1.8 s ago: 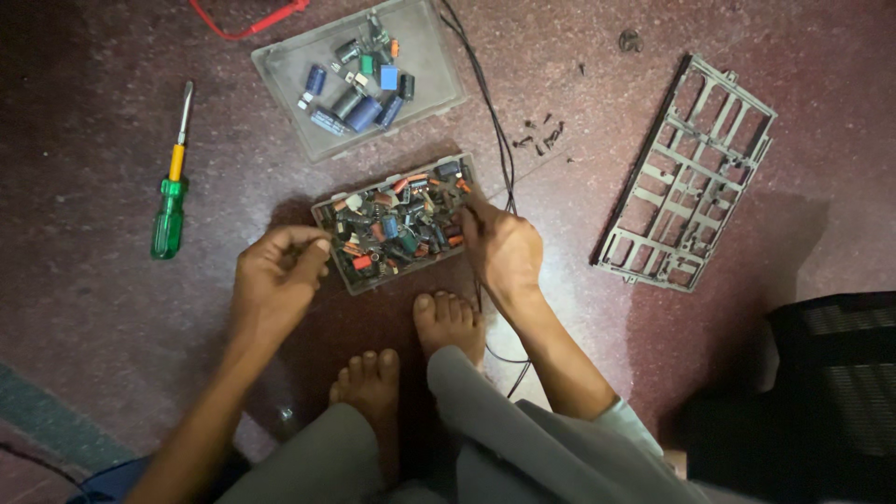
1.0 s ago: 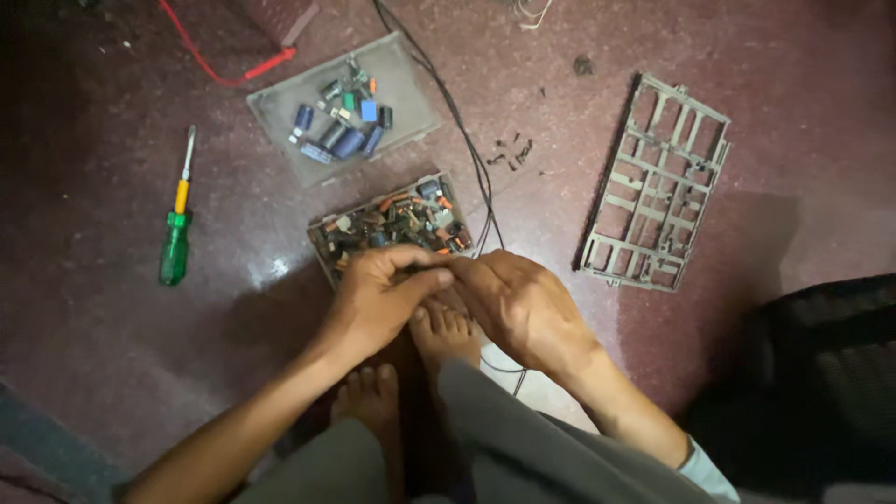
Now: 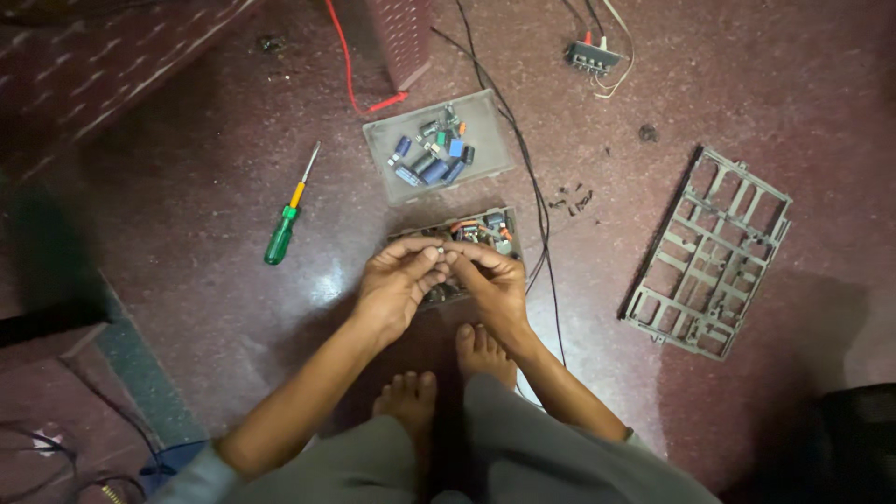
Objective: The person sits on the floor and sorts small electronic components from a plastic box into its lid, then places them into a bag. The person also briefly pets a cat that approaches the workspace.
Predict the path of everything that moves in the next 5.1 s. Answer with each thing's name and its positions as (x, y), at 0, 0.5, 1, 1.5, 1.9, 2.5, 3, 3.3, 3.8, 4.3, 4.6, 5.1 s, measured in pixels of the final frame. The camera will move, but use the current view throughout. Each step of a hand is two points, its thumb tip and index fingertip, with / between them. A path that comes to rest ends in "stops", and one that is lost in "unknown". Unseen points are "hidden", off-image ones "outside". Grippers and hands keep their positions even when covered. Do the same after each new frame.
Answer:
tiny electronic component: (442, 251) (439, 254) (440, 257) (421, 266) (423, 261) (416, 261) (415, 262) (411, 263) stops
left hand: (431, 253)/(437, 246) (429, 257)/(433, 251) (428, 258)/(433, 251) (414, 265)/(421, 263) (418, 260)/(422, 256) (410, 261)/(414, 255) (408, 263)/(412, 257) (406, 263)/(407, 258) stops
right hand: (453, 257)/(445, 245) (451, 261)/(442, 248) (448, 262)/(439, 249) (433, 300)/(427, 261) (490, 283)/(519, 246) (450, 280)/(482, 228) (473, 298)/(509, 260) (474, 295)/(501, 256) (508, 264)/(515, 245) (461, 297)/(470, 270) (482, 278)/(486, 243) (487, 289)/(472, 267)

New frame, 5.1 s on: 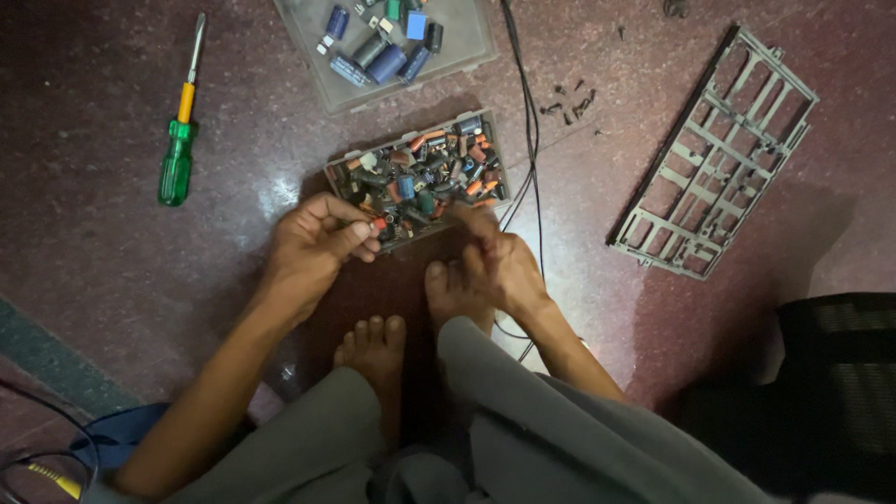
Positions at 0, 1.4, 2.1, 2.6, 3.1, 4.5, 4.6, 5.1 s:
tiny electronic component: (374, 225) (386, 240) stops
left hand: (368, 225)/(367, 221) (380, 243)/(391, 235) stops
right hand: (473, 250)/(456, 224) (452, 208)/(454, 194) (484, 196)/(489, 190) (452, 206)/(459, 184) (477, 206)/(476, 192) (445, 242)/(441, 196) (434, 231)/(437, 182) (452, 227)/(451, 205)

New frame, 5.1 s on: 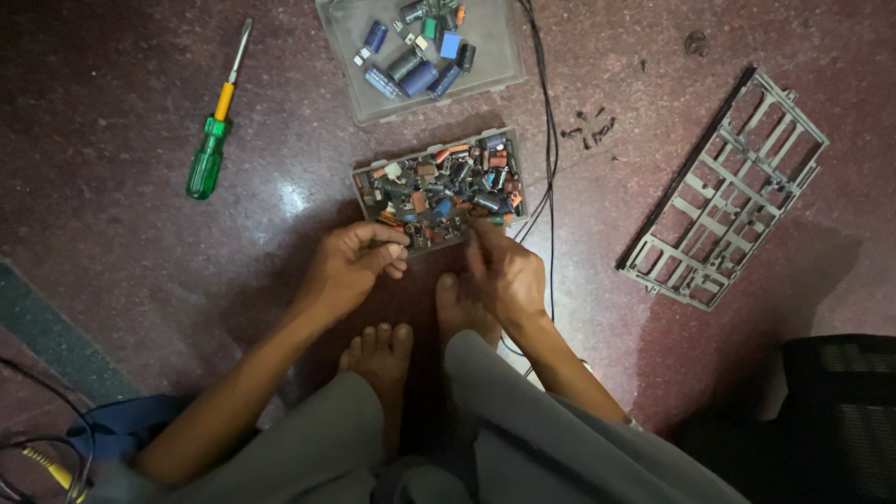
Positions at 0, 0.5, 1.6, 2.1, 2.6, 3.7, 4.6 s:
clear plastic box of electronic components: (438, 189) (438, 189) (438, 189) (438, 189) (438, 189) (454, 200) (453, 198)
right hand: (468, 238)/(468, 217) (460, 234)/(462, 215) (454, 254)/(459, 196) (476, 204)/(485, 168) (445, 243)/(452, 200) (441, 254)/(432, 229) (448, 251)/(432, 222)

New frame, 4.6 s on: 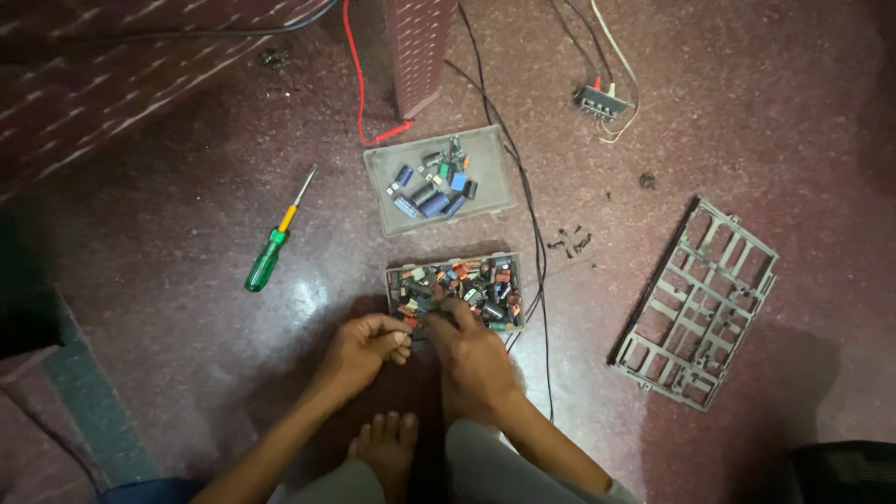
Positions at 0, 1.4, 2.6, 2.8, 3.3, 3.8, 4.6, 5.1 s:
tiny electronic component: (409, 335) (374, 317) (372, 316) (372, 316) (372, 316) (370, 316) (374, 317) (378, 322)
left hand: (401, 335)/(409, 330) (367, 319)/(375, 313) (366, 318)/(373, 313) (366, 318)/(372, 313) (366, 318)/(373, 313) (363, 317)/(369, 312) (368, 318)/(376, 314) (371, 321)/(380, 317)
right hand: (443, 346)/(430, 321) (448, 367)/(445, 345) (432, 380)/(419, 340) (445, 356)/(443, 315) (428, 358)/(427, 318) (429, 333)/(431, 298) (465, 326)/(468, 305) (458, 309)/(460, 274)

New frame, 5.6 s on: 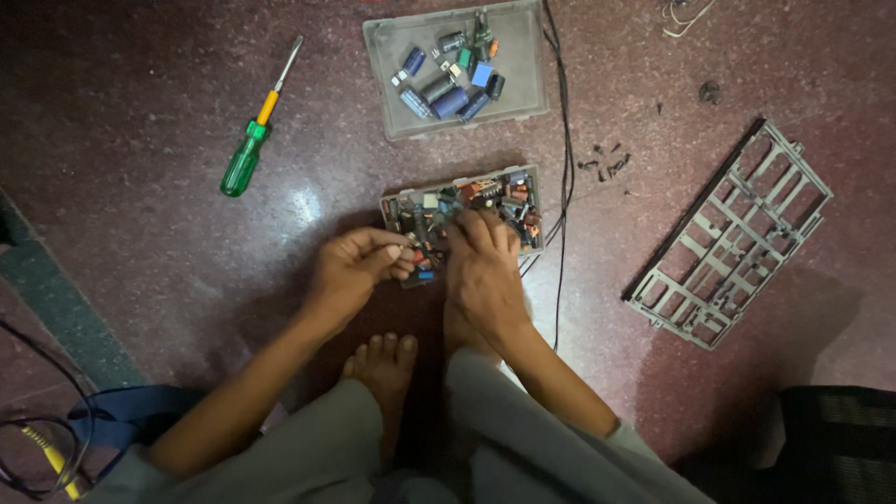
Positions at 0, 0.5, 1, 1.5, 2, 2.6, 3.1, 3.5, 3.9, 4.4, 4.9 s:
tiny electronic component: (403, 248) (403, 249) (402, 248) (399, 245) (404, 244) (406, 244) (405, 244) (405, 242) (408, 243) (495, 239) hidden
left hand: (396, 249)/(408, 243) (396, 250)/(408, 244) (395, 249)/(405, 245) (393, 246)/(402, 241) (396, 247)/(407, 240) (398, 245)/(410, 240) (397, 244)/(407, 238) (396, 243)/(407, 237) (400, 245)/(410, 239) (485, 242)/(493, 234) (494, 238)/(508, 235)
right hand: (454, 256)/(445, 224) (502, 241)/(503, 206) (444, 260)/(456, 209) (452, 274)/(446, 238) (487, 247)/(509, 202) (453, 272)/(455, 227) (475, 259)/(495, 218) (462, 257)/(478, 214) (465, 264)/(499, 224) (505, 343)/(504, 313) (518, 364)/(509, 337)

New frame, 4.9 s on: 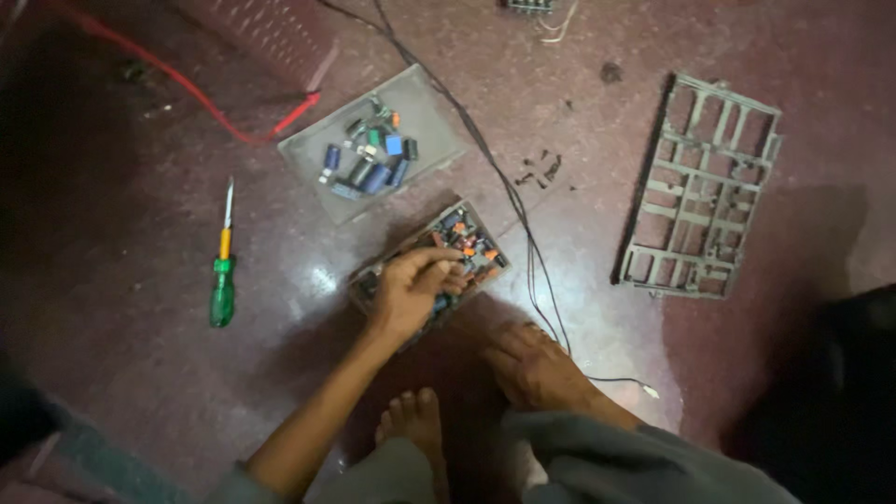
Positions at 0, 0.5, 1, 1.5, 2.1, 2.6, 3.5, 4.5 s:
clear plastic box of electronic components: (428, 269) (428, 269) (428, 269) (584, 253) (519, 255) (415, 279) (440, 241) (440, 241)
blue fabric bag: (172, 499) (172, 499) (172, 499) (212, 461) (223, 463) (266, 361) (242, 373) (229, 372)
left hand: (445, 261)/(458, 254) (437, 271)/(451, 247) (405, 329)/(413, 306) (261, 491)/(212, 480) outside (392, 423)/(387, 398) outside/(109, 480) (346, 194)/(322, 142)
right hand: (499, 372)/(484, 348) (491, 383)/(476, 363) (486, 325)/(466, 303) (614, 270)/(598, 250) (544, 331)/(553, 325) (423, 334)/(373, 310) (425, 263)/(422, 211) (388, 178)/(370, 119)

